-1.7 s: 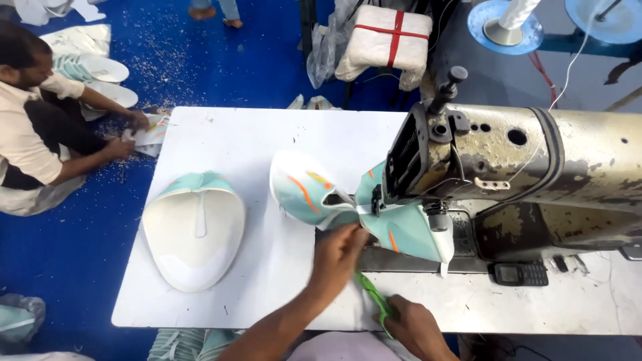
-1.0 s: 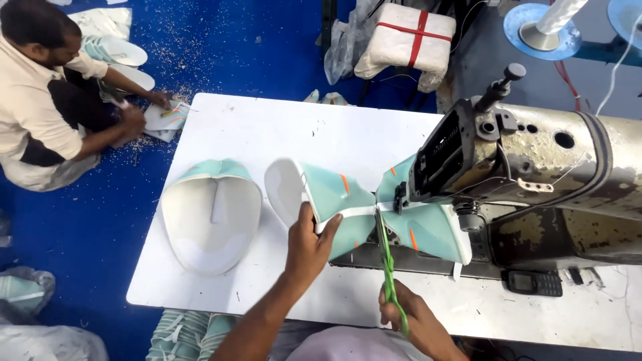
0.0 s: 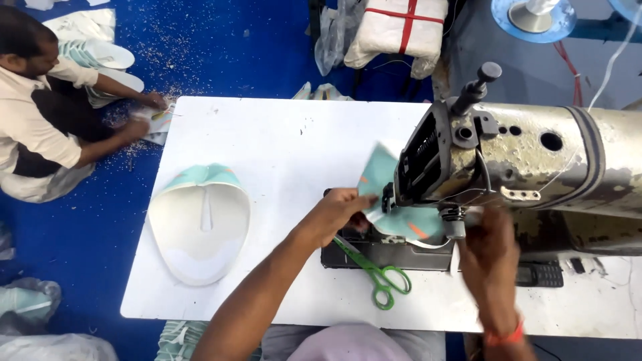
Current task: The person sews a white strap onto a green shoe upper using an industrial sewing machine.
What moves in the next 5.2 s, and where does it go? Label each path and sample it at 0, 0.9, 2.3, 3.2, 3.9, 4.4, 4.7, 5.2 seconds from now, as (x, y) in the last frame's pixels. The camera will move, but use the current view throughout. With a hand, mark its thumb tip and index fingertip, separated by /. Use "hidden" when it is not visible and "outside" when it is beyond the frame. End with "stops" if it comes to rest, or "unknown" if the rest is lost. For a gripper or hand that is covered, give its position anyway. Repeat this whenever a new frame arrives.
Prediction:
green and white shoe upper: (399, 206) (360, 178) (366, 169) stops
green and white shoe upper: (200, 225) (200, 225) (274, 235) (388, 286) (377, 284) (372, 293) (375, 296) (391, 302)
white strap: hidden hidden (428, 252) hidden (400, 294) (389, 284) (392, 287) (392, 301)
left hand: (374, 194)/(374, 211) (369, 208)/(375, 220) (230, 225)/(223, 193) (379, 265)/(381, 255) (387, 265)/(369, 245) (382, 263)/(373, 257) (387, 269)/(379, 257) (387, 271)/(384, 258)
right hand: (456, 228)/(470, 209) (419, 244)/(390, 214) (429, 270)/(425, 259) (432, 286)/(428, 266) (419, 316)/(430, 286) (393, 277)/(404, 272) (395, 274)/(408, 271) (411, 269)/(414, 233)

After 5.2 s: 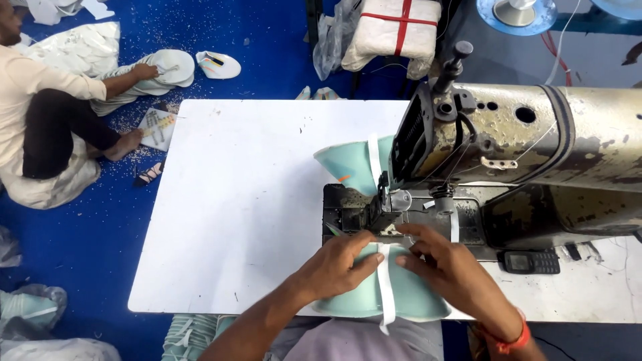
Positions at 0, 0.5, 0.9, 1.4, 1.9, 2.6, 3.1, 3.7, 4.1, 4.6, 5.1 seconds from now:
green-handled scissors: (336, 231) (336, 231) (336, 231) (336, 231) (336, 231) (336, 231) (336, 231) (336, 231) (374, 259) (371, 267) (384, 274)
green and white shoe upper: (356, 164) (356, 164) (356, 164) (356, 164) (356, 164) (356, 164) (356, 164) (356, 164) (332, 165) stops
green and white shoe upper: (381, 284) (382, 267) (381, 251) (381, 250) (389, 246) (389, 227) (391, 226) (398, 234) (405, 219) (410, 217) (414, 212)
white strap: (385, 287) (386, 270) (383, 252) (383, 248) (390, 247) (390, 220) (392, 219) (393, 213) (402, 199) (403, 195) (404, 191)
left hand: (380, 258)/(377, 247) (380, 233)/(376, 232) (379, 211)/(381, 213) (377, 209)/(382, 205) (385, 222)/(374, 203) (385, 210)/(381, 172) (387, 208)/(377, 175) (377, 209)/(375, 183) (385, 226)/(386, 203) (389, 223)/(384, 200) (388, 234)/(374, 206)
right hand: (403, 255)/(405, 221) (391, 237)/(408, 220) (391, 217)/(402, 203) (390, 210)/(397, 201) (409, 206)/(412, 202) (423, 190)/(418, 180) (428, 189)/(420, 176) (459, 201)/(457, 198) (385, 302)/(387, 290) (382, 295)/(392, 282) (388, 296)/(398, 292)

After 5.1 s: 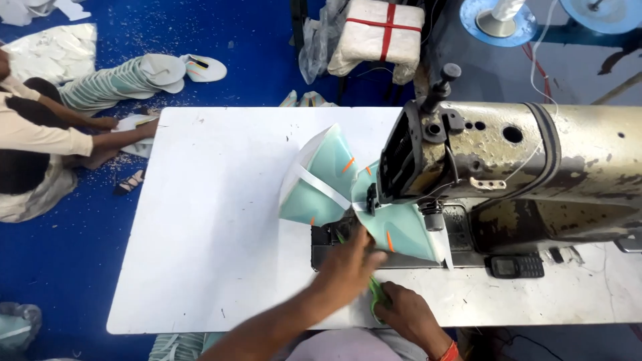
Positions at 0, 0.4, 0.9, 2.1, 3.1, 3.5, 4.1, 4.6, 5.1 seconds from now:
green-handled scissors: (373, 286) (374, 286) (356, 272) (346, 280) stops
green and white shoe upper: (319, 180) (321, 187) (299, 210) hidden hidden hidden hidden hidden hidden
green and white shoe upper: (401, 226) (401, 226) (401, 226) (348, 187) (348, 193) (350, 192) (358, 192) (357, 192) (352, 192)
white strap: (393, 204) (393, 204) (393, 204) (366, 216) (369, 221) (371, 219) (377, 215) (377, 217) (371, 216)
left hand: (376, 247)/(361, 219) (318, 195)/(299, 171) (300, 219)/(289, 211) (357, 222)/(362, 235) (359, 224)/(361, 236) (360, 224)/(362, 236) (362, 224)/(363, 236) (364, 225)/(364, 238) (361, 222)/(361, 233)
right hand: (378, 306)/(388, 302) (374, 326)/(392, 320) (352, 301)/(364, 303) (395, 244)/(373, 223) (403, 232)/(380, 207) (402, 226)/(381, 203) (407, 222)/(396, 197) (402, 223)/(393, 199) (397, 206)/(396, 198)

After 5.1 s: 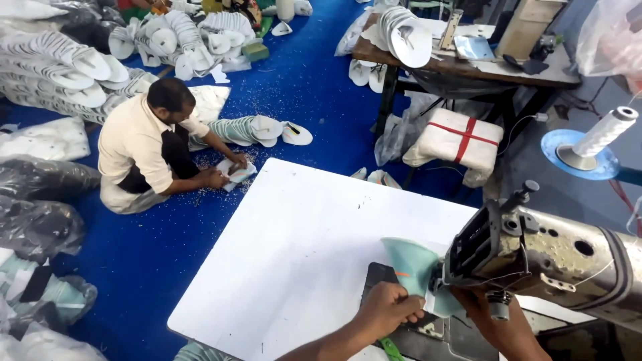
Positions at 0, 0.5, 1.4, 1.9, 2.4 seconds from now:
left hand: (422, 300)/(418, 312) (423, 303)/(418, 316) (424, 305)/(421, 317) (424, 303)/(420, 317) (426, 311)/(423, 324)
right hand: (459, 297)/(458, 289) (454, 303)/(451, 292) (472, 298)/(462, 283) (467, 328)/(467, 318) (469, 348)/(440, 312)

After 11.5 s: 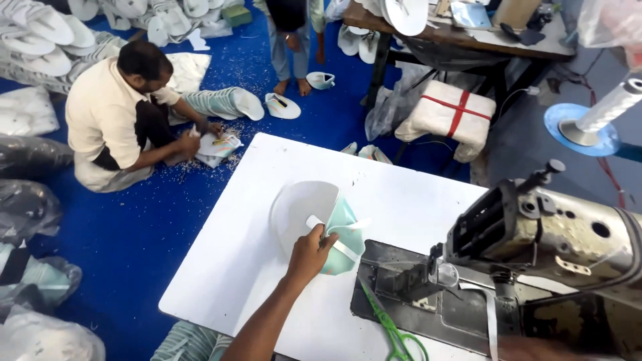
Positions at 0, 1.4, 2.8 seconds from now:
green-handled scissors: (388, 324) (397, 319) (400, 305)
white strap: (339, 244) (335, 256) hidden
left hand: (337, 235)/(324, 239) (314, 242)/(313, 230) (324, 272)/(314, 251)

